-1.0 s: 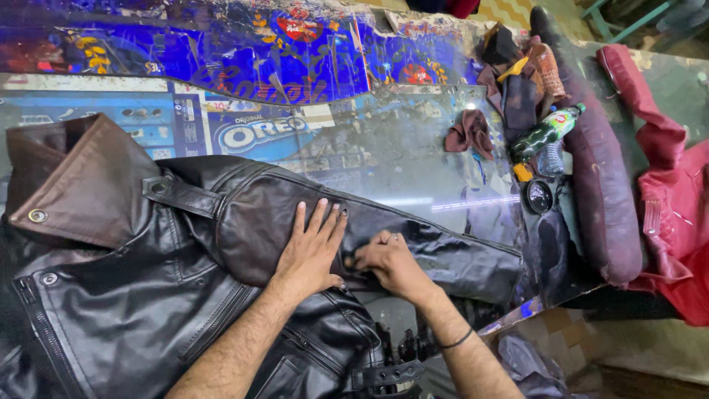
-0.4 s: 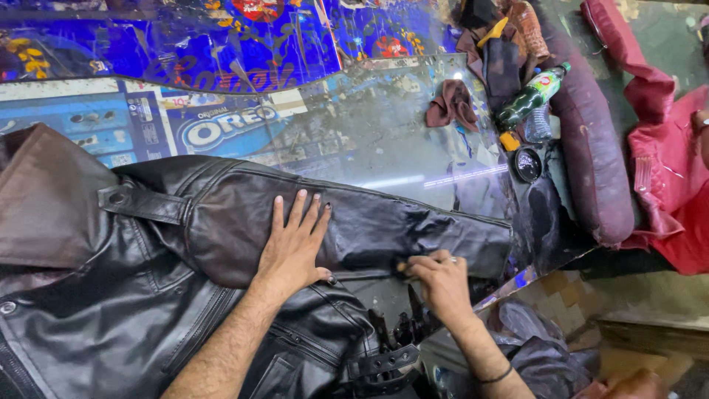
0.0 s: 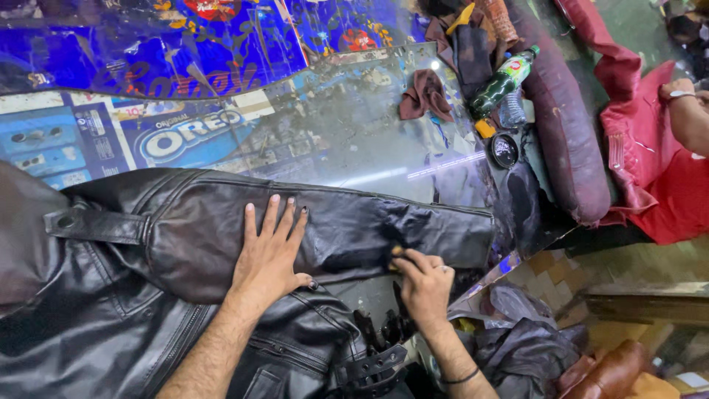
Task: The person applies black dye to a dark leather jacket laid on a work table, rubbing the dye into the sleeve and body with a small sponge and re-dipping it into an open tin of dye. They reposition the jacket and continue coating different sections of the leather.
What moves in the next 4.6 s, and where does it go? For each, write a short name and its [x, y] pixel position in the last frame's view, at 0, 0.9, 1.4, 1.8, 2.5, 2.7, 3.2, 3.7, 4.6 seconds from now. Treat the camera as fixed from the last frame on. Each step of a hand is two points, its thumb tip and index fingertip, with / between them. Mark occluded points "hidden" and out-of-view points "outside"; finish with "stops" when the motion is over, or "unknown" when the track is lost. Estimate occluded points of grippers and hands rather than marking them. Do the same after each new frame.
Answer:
small dye-stained yellow sponge: [395, 255] [326, 250] [404, 246] [423, 220] [356, 197] [419, 201] [418, 206] [401, 175] [523, 174]
left hand: [309, 284]/[305, 209] [310, 284]/[305, 209] [311, 285]/[306, 209] [311, 284]/[306, 206] [311, 284]/[298, 203] [311, 285]/[299, 204] [302, 284]/[291, 204] [295, 266]/[286, 201] [277, 242]/[268, 201]
right hand: [405, 270]/[397, 258] [342, 268]/[332, 260] [404, 259]/[407, 250] [409, 227]/[412, 218] [362, 214]/[358, 202] [417, 210]/[421, 202] [421, 216]/[414, 209] [394, 197]/[388, 184] [517, 186]/[524, 173]

